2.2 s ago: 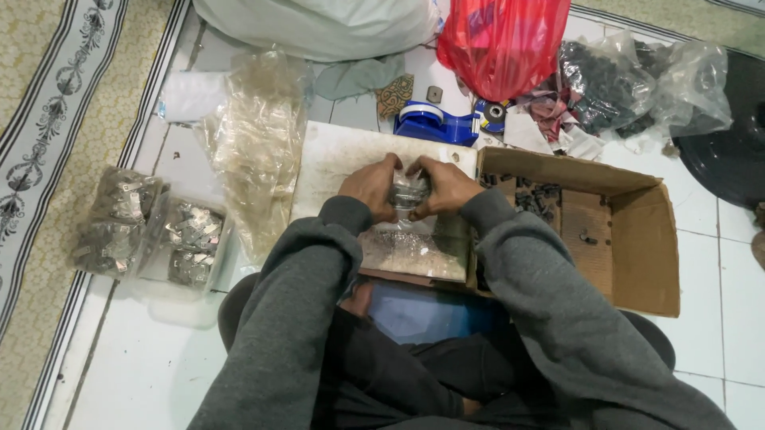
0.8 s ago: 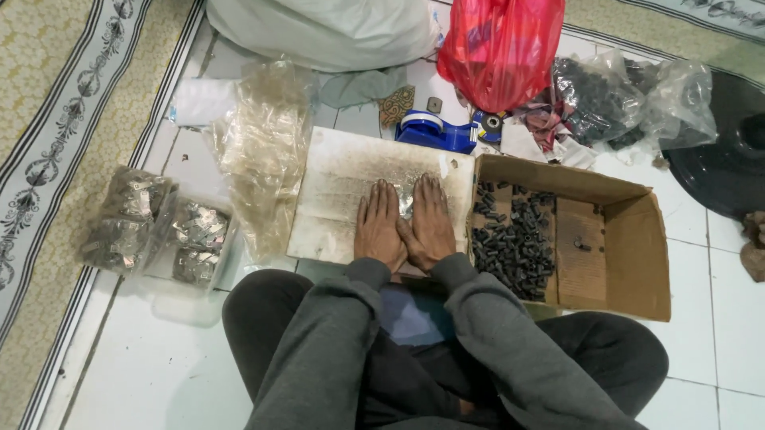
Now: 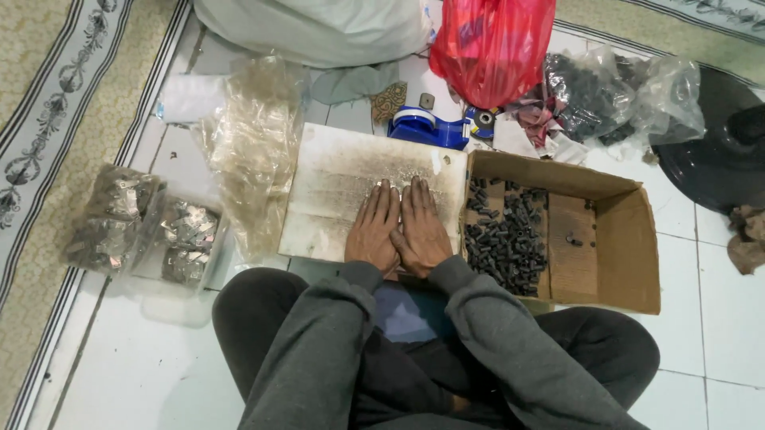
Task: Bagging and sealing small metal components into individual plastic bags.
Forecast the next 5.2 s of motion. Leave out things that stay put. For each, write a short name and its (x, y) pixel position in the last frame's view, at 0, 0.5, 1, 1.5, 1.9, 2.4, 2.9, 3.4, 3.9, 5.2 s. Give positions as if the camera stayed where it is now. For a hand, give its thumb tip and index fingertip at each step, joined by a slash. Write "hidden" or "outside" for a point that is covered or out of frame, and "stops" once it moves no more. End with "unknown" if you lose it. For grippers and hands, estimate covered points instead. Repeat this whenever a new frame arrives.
small clear plastic bag of metal pieces: (399, 203) (400, 201) (399, 200) (410, 206) (414, 202) (416, 219) stops
strip of clear tape: hidden hidden hidden hidden hidden hidden hidden (470, 130) (474, 131) (440, 186)
left hand: (402, 224)/(397, 192) (403, 225)/(397, 191) (405, 226)/(397, 188) (406, 214)/(392, 178) (410, 226)/(401, 172) (444, 151)/(427, 118) (459, 145)/(437, 119) (483, 152)/(462, 127) (478, 138)/(460, 121) (448, 200)/(444, 167)
right hand: (386, 231)/(401, 187) (386, 229)/(401, 187) (384, 226)/(401, 186) (427, 206)/(430, 171) (408, 213)/(424, 170) (465, 137)/(465, 118) (452, 131)/(455, 130) (473, 137)/(479, 144) (484, 133)/(484, 133) (444, 218)/(429, 190)

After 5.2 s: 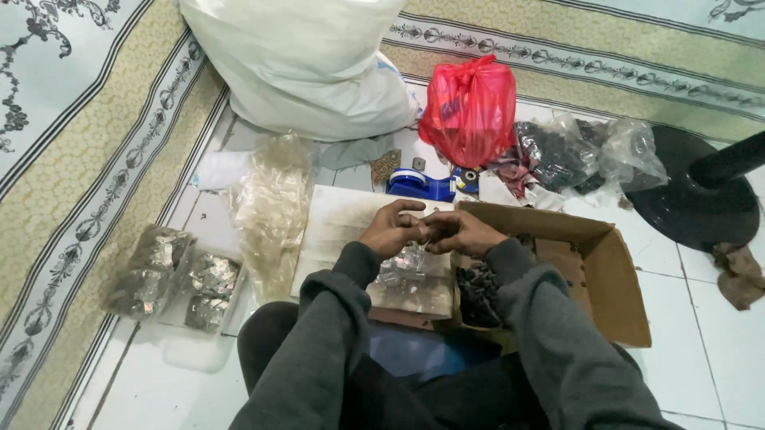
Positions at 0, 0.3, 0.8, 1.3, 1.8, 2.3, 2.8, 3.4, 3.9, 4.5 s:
small clear plastic bag of metal pieces: (404, 262) (404, 262) (404, 262) (400, 253) (404, 236) (405, 246) (406, 249) (405, 248) (399, 248) (397, 247)
strip of clear tape: (421, 223) (413, 240) (406, 227) (399, 230) (405, 223) (407, 253) (408, 255) (406, 252) (400, 254) (398, 250)
left hand: (427, 234)/(423, 208) (410, 234)/(403, 211) (385, 231)/(365, 213) (376, 228)/(374, 222) (391, 225)/(391, 219) (391, 261)/(387, 246) (388, 258)/(384, 257) stops
right hand: (427, 251)/(412, 228) (428, 246)/(420, 242) (434, 218)/(429, 221) (416, 229)/(419, 211) (424, 227)/(426, 200) (428, 265)/(429, 246) (430, 257)/(436, 231) (429, 253)/(435, 230) (411, 266)/(417, 262) (410, 257)/(416, 248)

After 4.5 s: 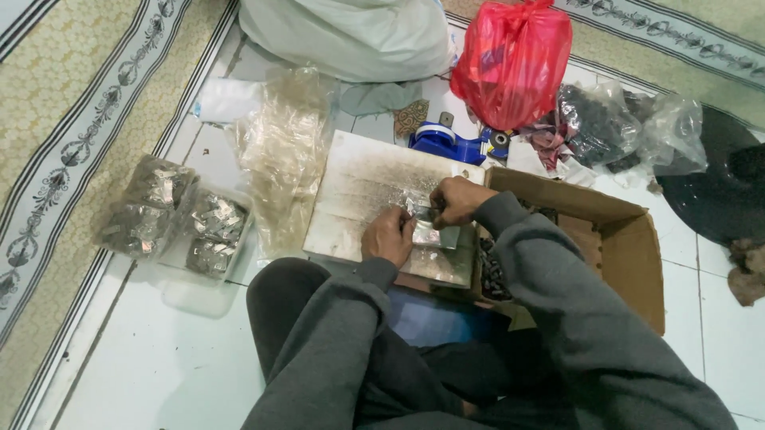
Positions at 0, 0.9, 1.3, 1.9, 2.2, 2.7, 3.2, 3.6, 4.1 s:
left hand: (409, 221)/(406, 219) (426, 231)/(408, 220) (427, 230)/(406, 218) (425, 228)/(406, 218) (424, 228)/(406, 218) (425, 228)/(406, 218) (427, 232)/(407, 219) (439, 241)/(439, 187) (438, 233)/(426, 190)
right hand: (434, 227)/(440, 217) (432, 219)/(429, 212) (433, 211)/(435, 208) (434, 213)/(440, 204) (433, 216)/(436, 209) (433, 205)/(433, 201) (436, 193)/(438, 186) (427, 207)/(430, 180) (413, 221)/(429, 184)

